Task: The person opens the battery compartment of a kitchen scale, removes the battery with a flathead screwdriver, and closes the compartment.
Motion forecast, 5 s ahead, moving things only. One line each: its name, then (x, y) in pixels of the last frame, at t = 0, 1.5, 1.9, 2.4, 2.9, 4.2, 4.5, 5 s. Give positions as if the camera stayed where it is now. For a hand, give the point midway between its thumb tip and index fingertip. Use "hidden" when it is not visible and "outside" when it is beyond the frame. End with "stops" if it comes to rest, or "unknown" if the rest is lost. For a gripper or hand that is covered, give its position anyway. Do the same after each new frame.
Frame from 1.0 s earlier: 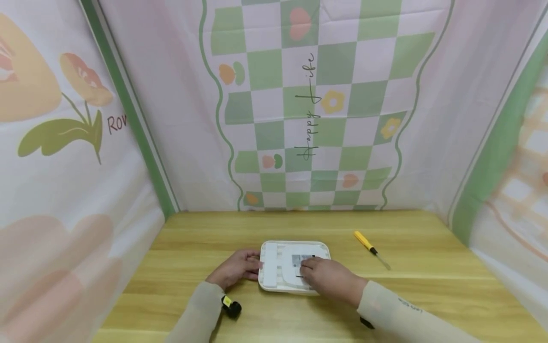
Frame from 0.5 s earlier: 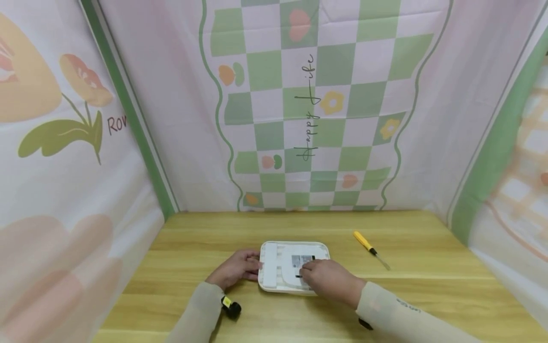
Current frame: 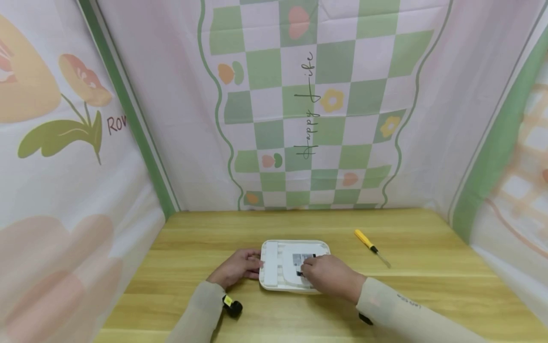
small white battery cover: (305, 272) (303, 271) (303, 271) (306, 264) (311, 262) (320, 253) (322, 252) (324, 249)
right hand: (317, 273) (318, 273) (318, 275) (319, 268) (318, 261) (331, 251) (333, 250) (336, 245)

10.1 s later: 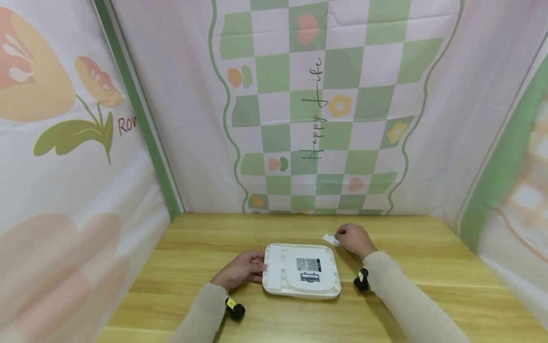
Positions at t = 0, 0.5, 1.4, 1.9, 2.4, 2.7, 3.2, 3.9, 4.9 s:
yellow-handled flathead screwdriver: hidden hidden (374, 251) (373, 250) (374, 244) (375, 241) (362, 234) (364, 236) (349, 246)
right hand: (348, 235) (353, 235) (375, 237) (375, 242) (376, 234) (377, 226) (377, 224) (386, 228) (371, 236)

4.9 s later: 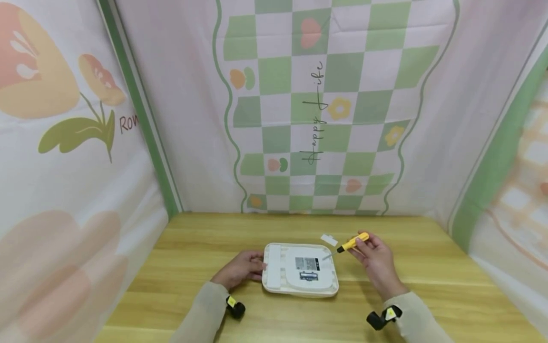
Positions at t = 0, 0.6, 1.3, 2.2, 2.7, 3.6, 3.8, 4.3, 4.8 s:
yellow-handled flathead screwdriver: (348, 245) (343, 252) (337, 255) (337, 258) (338, 259) (342, 262) stops
right hand: (369, 236) (363, 244) (355, 245) (356, 249) (356, 249) (360, 255) stops

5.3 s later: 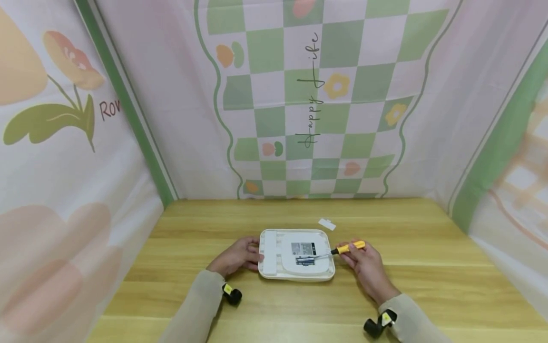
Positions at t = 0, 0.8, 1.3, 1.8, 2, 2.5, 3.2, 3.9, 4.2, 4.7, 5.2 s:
yellow-handled flathead screwdriver: (341, 250) (344, 248) (338, 250) (335, 249) (335, 250) (337, 250) (332, 252) (334, 250) (334, 250) (333, 250) (329, 251)
right hand: (361, 243) (363, 241) (354, 241) (351, 239) (352, 240) (354, 239) (350, 240) (352, 237) (352, 238) (349, 239) (342, 244)

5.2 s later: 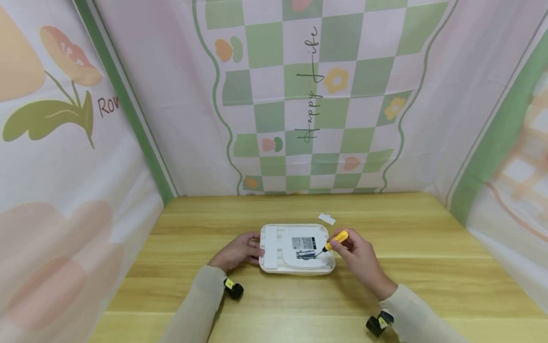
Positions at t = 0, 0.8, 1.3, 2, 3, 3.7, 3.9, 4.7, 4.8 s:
yellow-handled flathead screwdriver: (330, 246) (339, 249) (341, 249) (340, 249) (345, 249) (349, 240) (353, 237) (372, 227) (375, 224)
right hand: (343, 239) (356, 242) (360, 242) (358, 242) (363, 242) (368, 230) (371, 228) (388, 212) (389, 211)

